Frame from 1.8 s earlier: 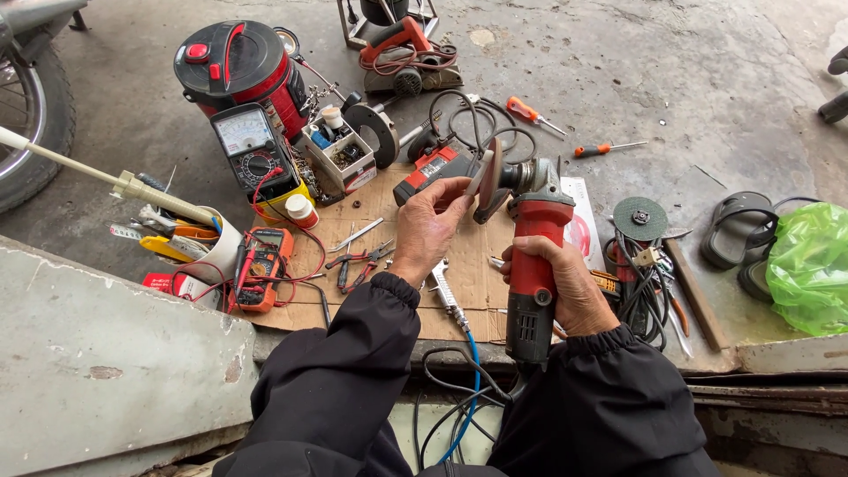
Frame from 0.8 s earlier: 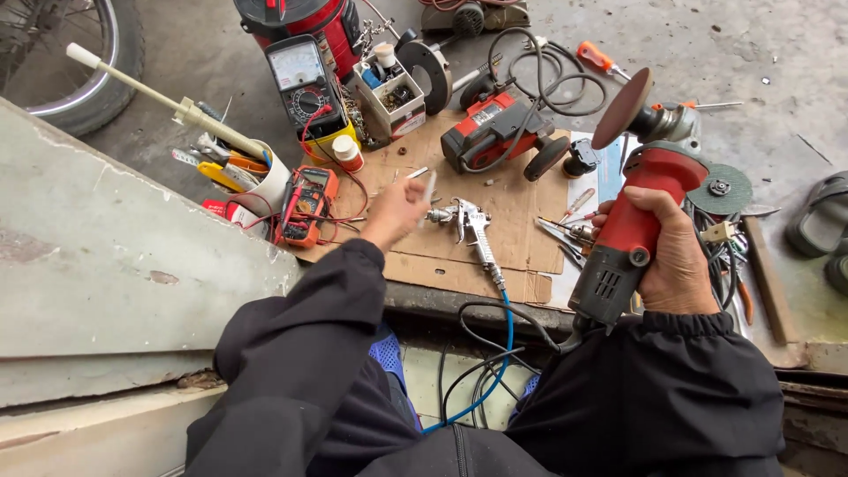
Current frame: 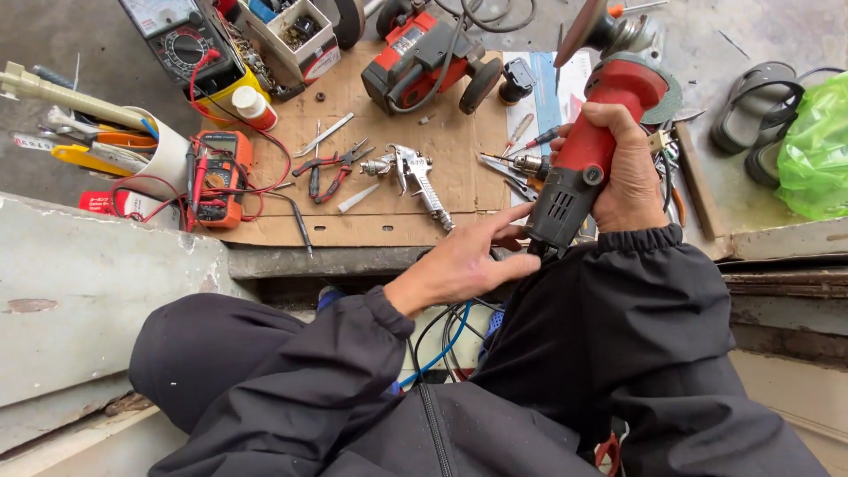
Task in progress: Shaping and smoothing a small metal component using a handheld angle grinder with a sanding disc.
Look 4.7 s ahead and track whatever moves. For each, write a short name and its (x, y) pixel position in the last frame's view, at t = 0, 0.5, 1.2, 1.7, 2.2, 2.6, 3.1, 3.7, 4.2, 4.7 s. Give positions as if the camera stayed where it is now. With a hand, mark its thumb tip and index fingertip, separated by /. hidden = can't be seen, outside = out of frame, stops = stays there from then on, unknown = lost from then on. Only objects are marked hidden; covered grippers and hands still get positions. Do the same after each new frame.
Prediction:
red angle grinder with sanding disc: (599, 136) (649, 146) (756, 187) (586, 181) (479, 205) (485, 206) (493, 207) (495, 209) (491, 207) (483, 199)
small metal component with white tip: (425, 119) (425, 119) (425, 119) (425, 119) (425, 119) (425, 119) (425, 119) (413, 127) (403, 133) (397, 166)
left hand: (541, 265)/(533, 207) (578, 262)/(567, 214) (634, 299)/(639, 243) (576, 281)/(571, 270) (487, 289)/(457, 278) (498, 291)/(475, 276) (446, 213)/(430, 212) (434, 134)/(426, 126) (406, 148)/(403, 144) (351, 233)/(349, 222)
right hand: (591, 103)/(588, 110) (648, 119)/(636, 126) (766, 177)/(742, 170) (585, 180)/(571, 174) (443, 226)/(466, 221) (466, 233)/(488, 219) (476, 239)/(497, 221) (475, 238)/(503, 218) (474, 237)/(497, 224) (462, 233)/(497, 214)

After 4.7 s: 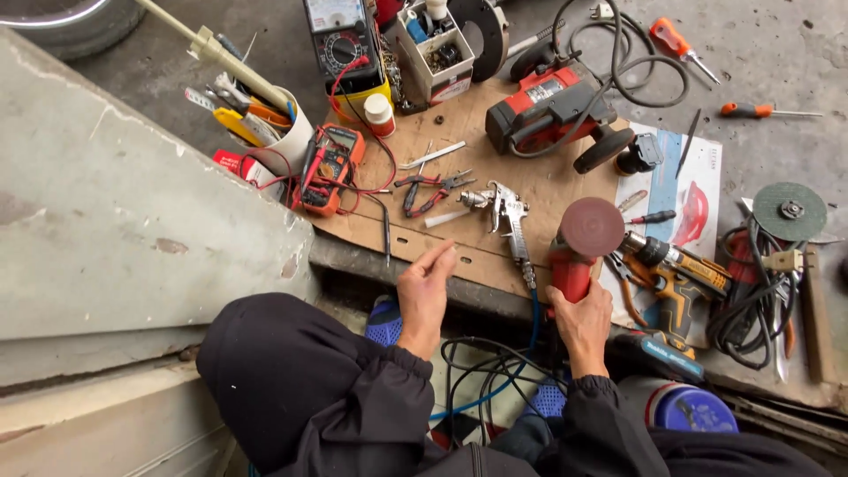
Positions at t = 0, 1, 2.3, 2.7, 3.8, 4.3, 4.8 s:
small metal component with white tip: (519, 197) (493, 290) (544, 311) (541, 309) (542, 305) (568, 296) (608, 293)
left hand: (453, 256)/(451, 245) (494, 293)/(492, 274) (526, 313)/(528, 293) (523, 312)/(525, 293) (519, 297)/(527, 291) (530, 285)/(537, 287) (563, 213)/(559, 212)
right hand: (544, 287)/(581, 279) (497, 306)/(496, 295) (535, 319)/(522, 318) (532, 319)/(518, 319) (534, 313)/(526, 316) (548, 310)/(539, 313) (583, 305)/(572, 309)

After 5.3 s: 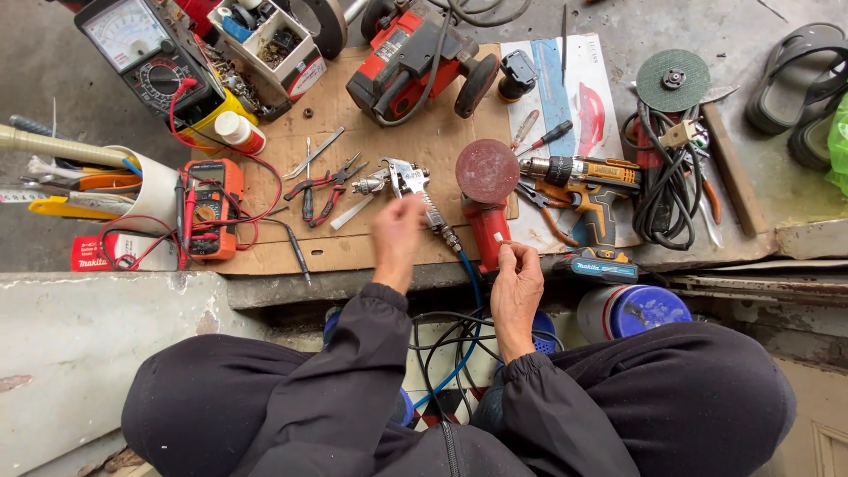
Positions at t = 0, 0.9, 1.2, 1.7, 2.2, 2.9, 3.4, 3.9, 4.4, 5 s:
tapered white plastic stick: (351, 212) (444, 274) (446, 270) (444, 282) (446, 293) (473, 285) (477, 261) (507, 229) (508, 211) (503, 212)
small metal component with white tip: (498, 237) (441, 257) (441, 272) (436, 276) (430, 277) (450, 264) (464, 247) (496, 211) (494, 196) (490, 198)
left hand: (421, 198)/(422, 201) (454, 287)/(445, 278) (468, 301)/(461, 290) (424, 277)/(431, 272) (412, 268)/(417, 266) (443, 270)/(455, 252) (453, 253)/(460, 229) (472, 245)/(466, 223) (514, 259)/(469, 233) (525, 275)/(475, 228)
right hand: (505, 248)/(500, 253) (454, 266)/(450, 263) (454, 281)/(451, 277) (445, 294)/(447, 287) (455, 300)/(457, 283) (464, 289)/(473, 274) (482, 271)/(485, 261) (506, 239)/(510, 232) (506, 217)/(513, 210) (504, 218)/(507, 213)

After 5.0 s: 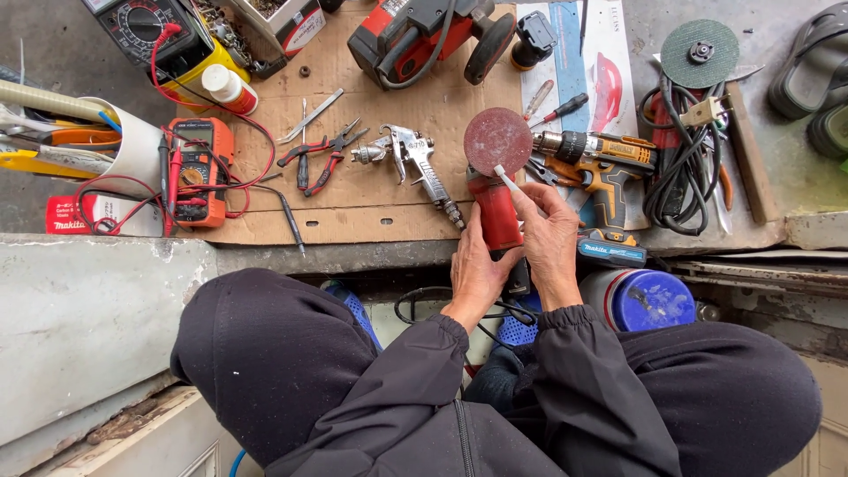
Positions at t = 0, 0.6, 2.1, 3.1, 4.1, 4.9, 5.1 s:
red angle grinder with sanding disc: (497, 196) (495, 197) (398, 106) stops
tapered white plastic stick: (510, 186) (507, 186) (315, 175) (218, 127) stops
small metal component with white tip: (498, 170) (495, 170) outside hidden hidden hidden hidden
yellow utility knife: (33, 163) (33, 163) (33, 163) (33, 163) (49, 134) (48, 141) (42, 131)
left hand: (529, 252)/(478, 201) (525, 252)/(476, 202) outside (262, 205)/(264, 204) (265, 199)/(270, 202) (260, 197)/(265, 197) (259, 197)/(265, 198)
right hand: (511, 192)/(515, 186) (512, 198)/(511, 192) (327, 197)/(322, 177) (83, 164)/(56, 129) (47, 129)/(32, 119) (53, 140)/(37, 131) (44, 124)/(31, 114)

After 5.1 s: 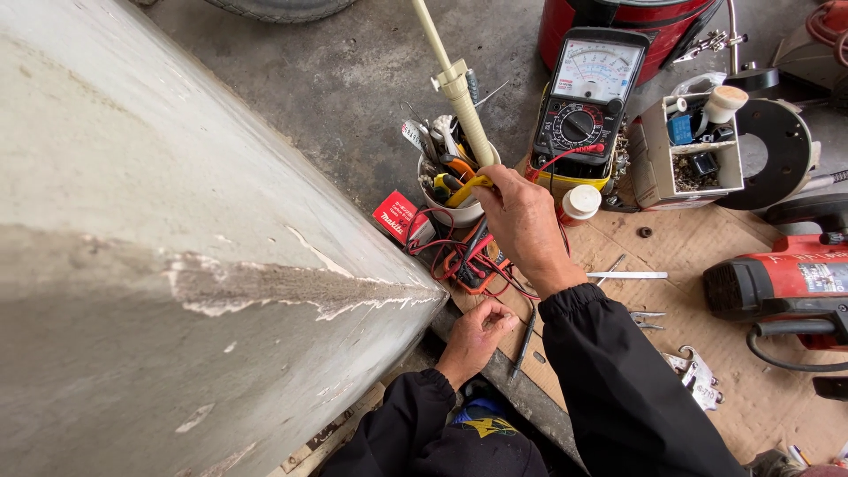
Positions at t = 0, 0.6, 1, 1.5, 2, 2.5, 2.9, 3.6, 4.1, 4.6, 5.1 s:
yellow utility knife: (468, 189) (481, 185) (476, 189) (446, 186) (442, 183) stops
long beige plastic pump tube: (453, 82) (453, 82) (453, 82) (453, 82) (453, 82) (451, 81) (424, 125) (416, 149) (431, 151) stops
left hand: (517, 322)/(513, 318) (515, 323)/(511, 318) (515, 323)/(511, 319) (515, 325)/(511, 320) (509, 324)/(509, 317) (512, 323)/(509, 324) (506, 318)/(503, 320) (491, 314)/(496, 304) (507, 307)/(514, 300) outside outside
right hand: (478, 190)/(478, 178) (495, 187)/(493, 173) (486, 191)/(488, 175) (453, 194)/(452, 183) (430, 195)/(435, 180) (476, 152)/(485, 115) (464, 163)/(464, 138) (468, 168)/(466, 135) (625, 437)/(632, 409) outside outside

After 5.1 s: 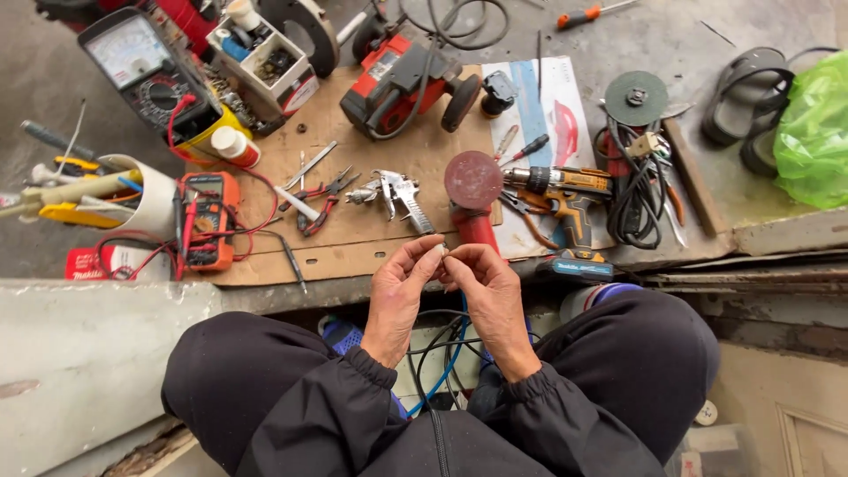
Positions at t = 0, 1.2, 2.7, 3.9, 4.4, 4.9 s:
left hand: (437, 253)/(439, 239) (443, 259)/(445, 242) (420, 257)/(427, 250) (430, 262)/(436, 243) stops

